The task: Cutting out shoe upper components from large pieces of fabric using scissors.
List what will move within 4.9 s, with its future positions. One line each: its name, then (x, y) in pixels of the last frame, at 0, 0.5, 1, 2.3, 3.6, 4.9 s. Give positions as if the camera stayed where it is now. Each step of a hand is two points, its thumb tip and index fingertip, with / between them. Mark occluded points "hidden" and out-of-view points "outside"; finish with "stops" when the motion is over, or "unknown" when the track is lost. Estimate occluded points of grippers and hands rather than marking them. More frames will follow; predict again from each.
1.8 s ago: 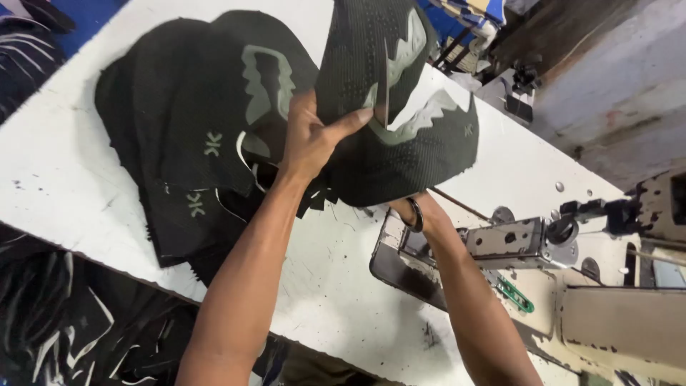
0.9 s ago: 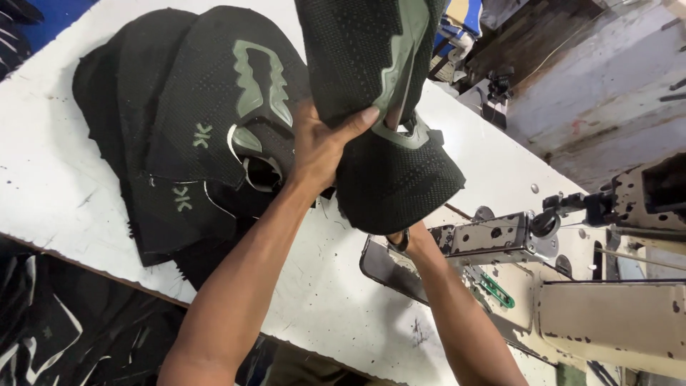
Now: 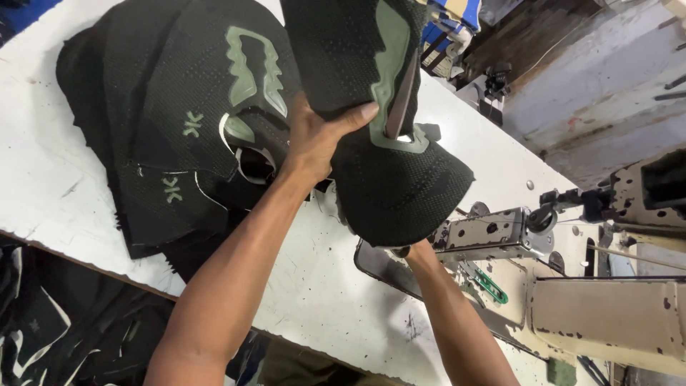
black shoe upper with green trim: (381, 118) (375, 125) (379, 129) (383, 139) (378, 144) (383, 153)
large metal scissors: (401, 107) (396, 118) (402, 122) (406, 134) (409, 124) (466, 303)
left hand: (373, 116)/(364, 96) (372, 120)/(369, 110) (373, 121)/(367, 110) (379, 123)/(374, 107) (367, 119)/(366, 91) (386, 147)/(393, 122)
right hand: (361, 207)/(368, 182) (373, 213)/(379, 189) (378, 212)/(382, 190) (389, 210)/(389, 195) (386, 217)/(391, 190) (476, 352)/(443, 323)

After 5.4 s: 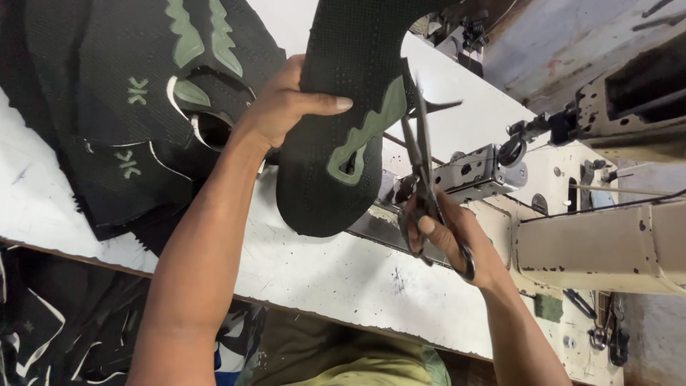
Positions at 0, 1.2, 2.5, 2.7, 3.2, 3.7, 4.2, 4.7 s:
black shoe upper with green trim: (345, 118) (348, 122) (348, 131) (347, 130) (349, 96) (364, 13) hidden hidden
large metal scissors: (424, 182) (417, 169) (417, 176) (414, 174) (412, 207) (402, 228) (415, 233) (425, 227)
black shoe upper with green trim: (171, 45) (171, 45) (171, 45) (171, 45) (171, 45) (171, 45) (171, 45) (194, 42)
left hand: (347, 106)/(352, 82) (352, 115)/(357, 77) (346, 124)/(349, 86) (344, 126)/(355, 95) (338, 82)/(335, 47) (352, 10)/outside (217, 54)/(73, 2) (194, 40)/(91, 2)
right hand: (422, 222)/(409, 214) (408, 207)/(399, 202) (413, 207)/(407, 211) (406, 203)/(409, 215) (418, 226)/(394, 228) (405, 264)/(381, 258) (416, 260)/(396, 256) (424, 251)/(405, 248)

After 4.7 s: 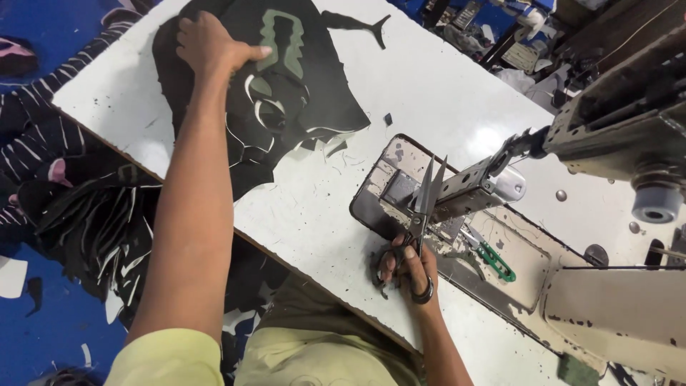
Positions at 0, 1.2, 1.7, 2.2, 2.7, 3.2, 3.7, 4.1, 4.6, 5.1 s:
large metal scissors: (418, 227) (408, 224) (409, 222) (413, 223) (395, 190) (371, 149) (382, 156) (380, 176) (370, 177) (396, 199)
black shoe upper with green trim: (268, 54) (350, 56) (317, 44) (315, 41) (345, 69) (349, 56) (354, 55) (355, 54) (340, 51) (345, 55)
left hand: (265, 51)/(210, 25) (331, 59)/(328, 52) (296, 25)/(282, 42) (295, 42)/(290, 28) (325, 89)/(333, 75) (340, 75)/(343, 53) (348, 81)/(351, 62) (351, 82)/(354, 67) (332, 76)/(338, 64) (337, 78)/(341, 69)
right hand: (410, 249)/(396, 244) (396, 248)/(384, 245) (396, 248)/(386, 245) (402, 253)/(390, 243) (382, 221)/(380, 216) (356, 159)/(358, 161) (355, 148)/(362, 163) (352, 148)/(356, 165) (349, 150)/(349, 164) (374, 175)/(381, 182)

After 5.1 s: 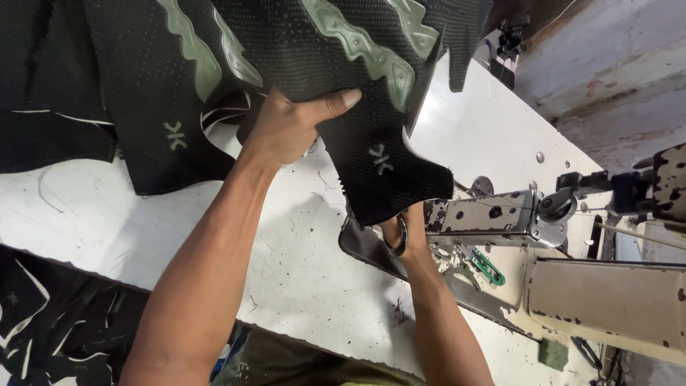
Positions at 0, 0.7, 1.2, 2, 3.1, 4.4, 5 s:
large metal scissors: (401, 223) (413, 169) (428, 203) (438, 249) (430, 236) (437, 230) (429, 203)
black shoe upper with green trim: (359, 59) (360, 69) (370, 75) (362, 61) (390, 84) (403, 98) (407, 100)
left hand: (355, 99)/(357, 82) (336, 98)/(338, 77) (346, 107)/(341, 50) (333, 76)/(303, 36) (360, 97)/(356, 68) (373, 112)/(373, 78) (382, 122)/(382, 86)
right hand: (374, 195)/(378, 200) (397, 223)/(383, 185) (437, 271)/(405, 234) (456, 314)/(410, 274) (449, 291)/(414, 263) (457, 291)/(415, 257) (441, 259)/(404, 229)

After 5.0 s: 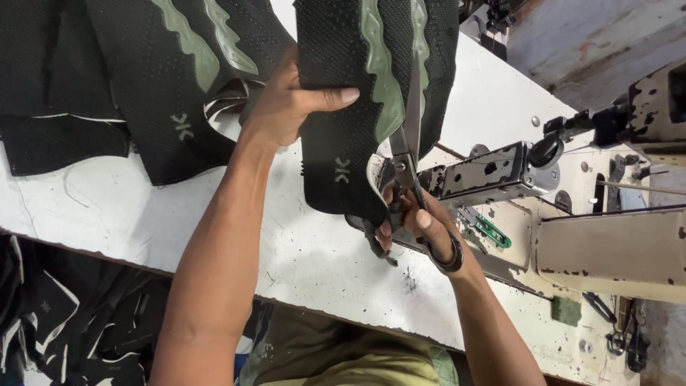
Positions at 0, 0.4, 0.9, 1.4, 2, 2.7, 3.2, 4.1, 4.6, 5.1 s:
large metal scissors: (406, 172) (401, 175) (399, 182) (398, 183) (409, 210) (430, 250) (421, 228) (428, 235) (417, 218) (426, 222)
black shoe upper with green trim: (375, 77) (375, 83) (383, 96) (376, 100) (375, 94) (369, 82) (373, 86) stops
left hand: (354, 100)/(352, 66) (350, 97)/(343, 54) (360, 114)/(361, 89) (354, 117)/(358, 94) (350, 104)/(352, 75) (339, 88)/(339, 67) (345, 94)/(347, 66) (346, 100)/(347, 71) (348, 104)/(351, 79) (347, 103)/(347, 79)
right hand: (420, 220)/(388, 201) (400, 222)/(388, 214) (401, 225)/(380, 208) (387, 219)/(386, 219) (424, 262)/(391, 238) (446, 304)/(411, 275) (439, 281)/(402, 256) (460, 284)/(414, 268) (442, 267)/(404, 254) (465, 272)/(415, 259)

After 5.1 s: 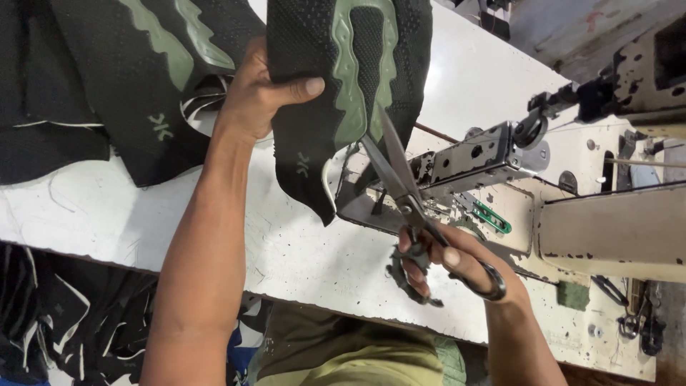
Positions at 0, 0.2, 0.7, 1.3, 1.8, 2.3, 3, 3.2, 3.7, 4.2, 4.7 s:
large metal scissors: (412, 209) (399, 192) (378, 165) (380, 166) (377, 156) (339, 153) (335, 146) (349, 144) (345, 139) (352, 138) (345, 131)
black shoe upper with green trim: (349, 77) (354, 79) (355, 81) (370, 93) (358, 82) (317, 80) (314, 74) (318, 82) (330, 90) (341, 93) (322, 92)
left hand: (323, 92)/(322, 67) (329, 95)/(329, 72) (333, 102)/(333, 87) (332, 112)/(336, 84) (334, 112)/(337, 80) (295, 89)/(291, 65) (300, 88)/(294, 73) (297, 93)/(293, 72) (306, 100)/(306, 76) (315, 112)/(309, 89) (306, 91)/(303, 67)
right hand: (450, 258)/(404, 248) (428, 241)/(391, 230) (390, 210)/(363, 196) (373, 218)/(367, 195) (354, 192)/(357, 181) (305, 190)/(308, 159) (307, 183)/(306, 163) (324, 184)/(331, 180) (327, 189)/(326, 173) (336, 187)/(333, 166) (317, 187)/(319, 151)

